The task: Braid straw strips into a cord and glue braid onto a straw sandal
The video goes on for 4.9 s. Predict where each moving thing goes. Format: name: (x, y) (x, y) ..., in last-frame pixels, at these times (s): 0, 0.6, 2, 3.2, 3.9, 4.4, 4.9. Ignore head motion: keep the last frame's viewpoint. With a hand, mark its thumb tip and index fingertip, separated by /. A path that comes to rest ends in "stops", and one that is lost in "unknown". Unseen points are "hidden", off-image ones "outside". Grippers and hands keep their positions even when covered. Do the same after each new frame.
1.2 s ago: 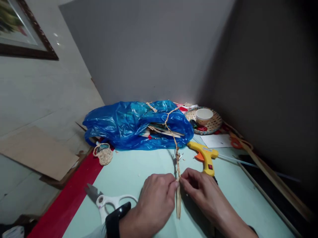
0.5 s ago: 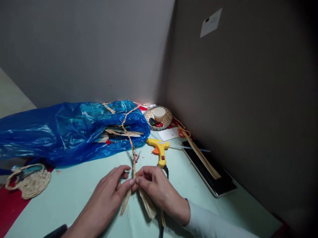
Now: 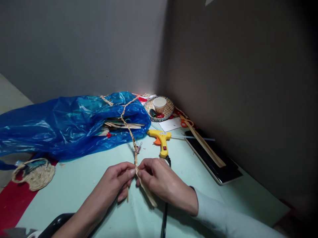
braided straw cord with loose ends: (136, 155) (137, 156) (128, 152) (129, 143) stops
woven straw sandal with pearls: (37, 175) (37, 175) (37, 175) (39, 181) (89, 175) (113, 179) (118, 182)
left hand: (139, 170)/(138, 175) (139, 169)/(133, 182) (133, 174)/(132, 186) (30, 176)/(32, 173) (83, 166)/(80, 157) (122, 179)/(117, 156) (117, 173)/(118, 159)
right hand: (140, 173)/(138, 180) (137, 195)/(133, 194) (132, 161)/(136, 169) (135, 164)/(138, 167) (124, 175)/(121, 162) (129, 167)/(128, 169) (126, 173)/(125, 175)

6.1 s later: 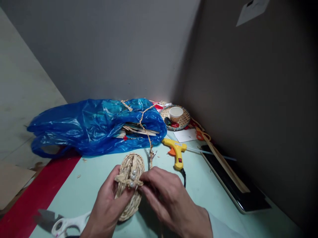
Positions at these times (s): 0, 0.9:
woven straw sandal with pearls: (130, 186) (122, 178)
left hand: (143, 184)/(133, 168) (131, 173)/(123, 159)
right hand: (142, 187)/(138, 187) (173, 153)/(182, 163)

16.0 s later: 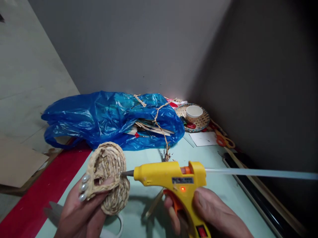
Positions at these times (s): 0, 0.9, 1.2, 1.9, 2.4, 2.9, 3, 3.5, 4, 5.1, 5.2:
woven straw sandal with pearls: (108, 178) (110, 178) (117, 187) (166, 204) (169, 198) (169, 203) (169, 205) (170, 204) (161, 206) (158, 203) (159, 203)
yellow hot glue gun: hidden (204, 166) (209, 173) (232, 187) stops
left hand: (120, 180)/(100, 154) (111, 179)/(103, 166) (122, 183)/(114, 163) (177, 204)/(166, 169) (180, 197)/(170, 173) (173, 194)/(167, 169) (173, 191)/(169, 169) (188, 207)/(168, 167) (181, 204)/(160, 167) (174, 209)/(159, 171) (172, 207)/(158, 171)

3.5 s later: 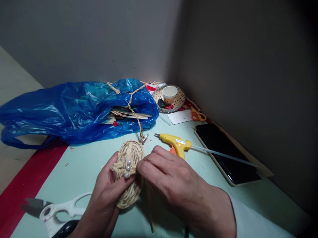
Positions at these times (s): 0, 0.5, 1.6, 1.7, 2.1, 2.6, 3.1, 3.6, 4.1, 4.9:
woven straw sandal with pearls: (129, 173) (125, 177) (121, 175) (122, 175) (132, 173) (134, 171) (135, 173) (127, 168) (124, 170) (119, 173)
left hand: (144, 172)/(133, 145) (138, 170)/(130, 147) (136, 176)/(127, 150) (135, 175)/(126, 150) (135, 169)/(132, 148) (136, 171)/(133, 149) (135, 169)/(132, 146) (124, 160)/(122, 142) unknown
right hand: (145, 172)/(144, 183) (154, 153)/(152, 155) (132, 176)/(133, 169) (132, 174)/(134, 169) (140, 161)/(140, 164) (140, 168)/(140, 168) (137, 166)/(139, 170) (145, 159)/(142, 153) (163, 134)/(157, 141) (143, 154)/(152, 176)

